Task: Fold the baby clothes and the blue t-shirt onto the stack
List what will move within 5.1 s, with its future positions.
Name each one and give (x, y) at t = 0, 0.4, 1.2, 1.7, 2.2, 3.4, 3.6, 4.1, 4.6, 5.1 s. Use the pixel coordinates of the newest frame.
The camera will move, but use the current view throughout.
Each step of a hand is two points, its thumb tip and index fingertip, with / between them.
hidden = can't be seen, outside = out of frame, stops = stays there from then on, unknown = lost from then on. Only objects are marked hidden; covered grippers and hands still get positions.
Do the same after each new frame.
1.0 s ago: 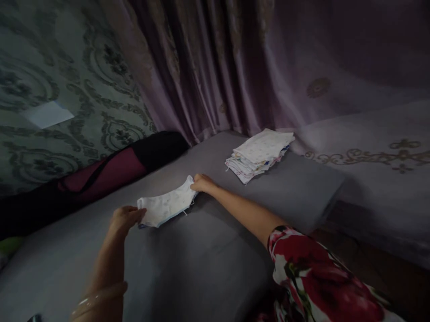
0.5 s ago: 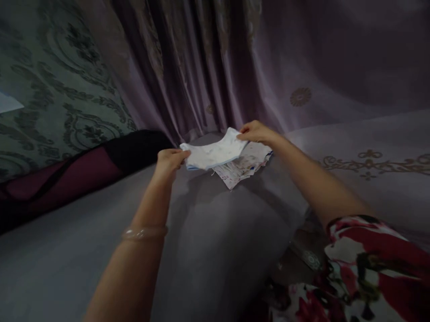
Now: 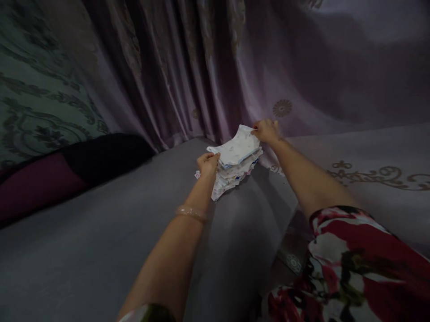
folded white baby garment: (235, 148) (236, 153) (228, 158) (235, 153) stops
left hand: (220, 153)/(217, 155) (222, 163)/(220, 167) (212, 189)/(211, 187) (123, 280)/(128, 273) unknown
right hand: (252, 131)/(253, 130) (253, 134)/(254, 134) (233, 146)/(237, 146) (217, 164)/(216, 158) (177, 207)/(169, 203) (108, 289)/(111, 295) (93, 308)/outside (141, 292)/(124, 314) outside/(136, 302) outside/(130, 308)

